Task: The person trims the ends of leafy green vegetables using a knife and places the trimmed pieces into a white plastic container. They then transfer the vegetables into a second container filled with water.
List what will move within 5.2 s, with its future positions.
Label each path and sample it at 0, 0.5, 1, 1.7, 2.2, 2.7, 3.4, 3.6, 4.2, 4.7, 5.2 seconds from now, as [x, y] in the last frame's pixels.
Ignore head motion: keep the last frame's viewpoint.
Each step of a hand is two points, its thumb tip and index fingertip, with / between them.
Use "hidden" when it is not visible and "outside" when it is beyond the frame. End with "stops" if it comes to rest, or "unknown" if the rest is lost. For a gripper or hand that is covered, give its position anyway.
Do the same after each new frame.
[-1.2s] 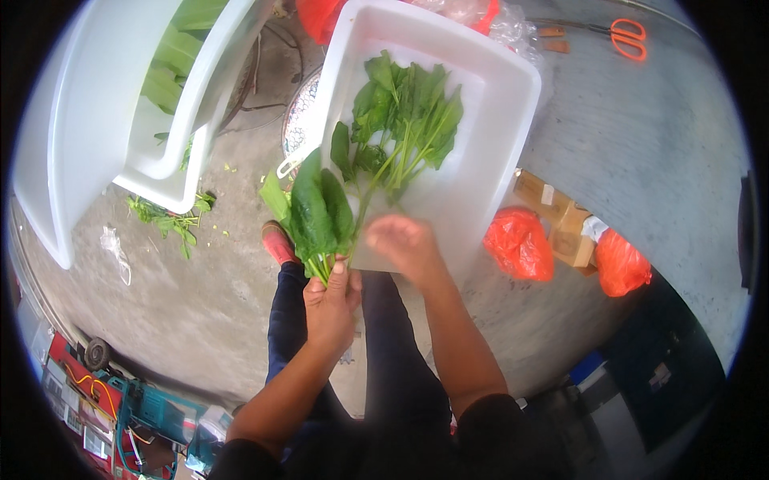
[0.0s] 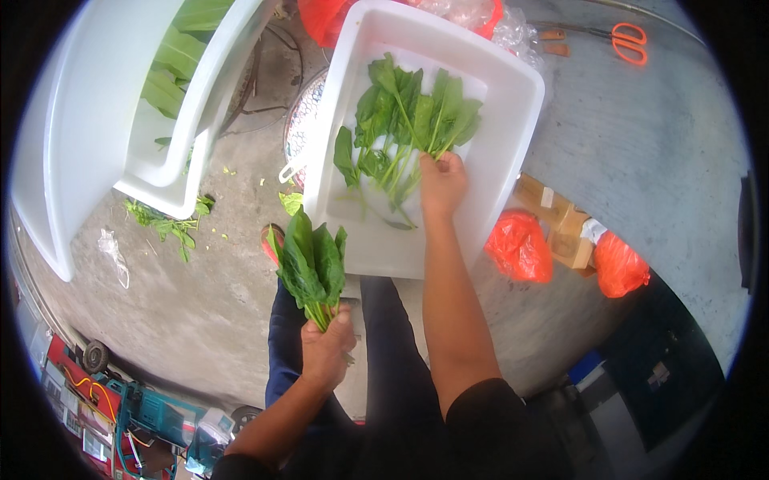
bundle of leafy greens with aligned stems: [312, 270] [314, 272] [312, 273] [310, 275] [290, 287] [245, 348] [241, 318] [250, 313] [273, 313] [288, 273] [350, 127]
handful of loose green leaves: [406, 126] [404, 130] [397, 130] [379, 120] [429, 133] [78, 283] hidden hidden hidden hidden hidden
translucent white plastic tub: [421, 142] [421, 142] [421, 142] [421, 142] [421, 142] [421, 142] [421, 142] [421, 142] [421, 142] [427, 143] [544, 208]
right hand: [427, 156]/[437, 156] [452, 168]/[450, 161] [437, 169]/[457, 156] [355, 147]/[408, 108] [426, 152]/[441, 125] [121, 315]/[106, 272] [410, 214]/[418, 195] [387, 216]/[398, 207] [296, 279]/[299, 270] [437, 249]/[431, 237] [508, 301]/[505, 280]

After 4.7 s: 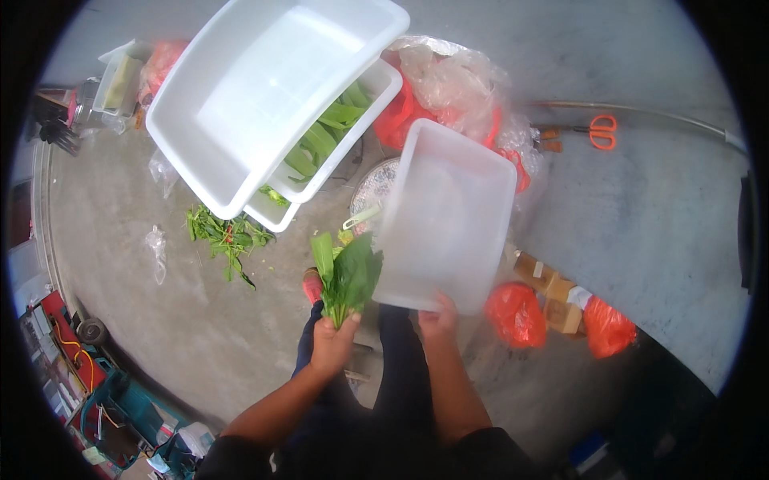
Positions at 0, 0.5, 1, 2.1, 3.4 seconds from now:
bundle of leafy greens with aligned stems: [346, 277] [398, 200] [389, 184] [150, 161] [142, 189]
translucent white plastic tub: [445, 218] [521, 265] [471, 280] [458, 123] [270, 77]
left hand: [358, 317]/[358, 325] [382, 235]/[372, 243] [385, 214]/[373, 220] [174, 176]/[176, 195] [159, 210]/[159, 226]
right hand: [443, 293]/[441, 285] [492, 337]/[493, 323] [445, 351]/[445, 339] [423, 284]/[423, 257] [292, 132]/[318, 109]

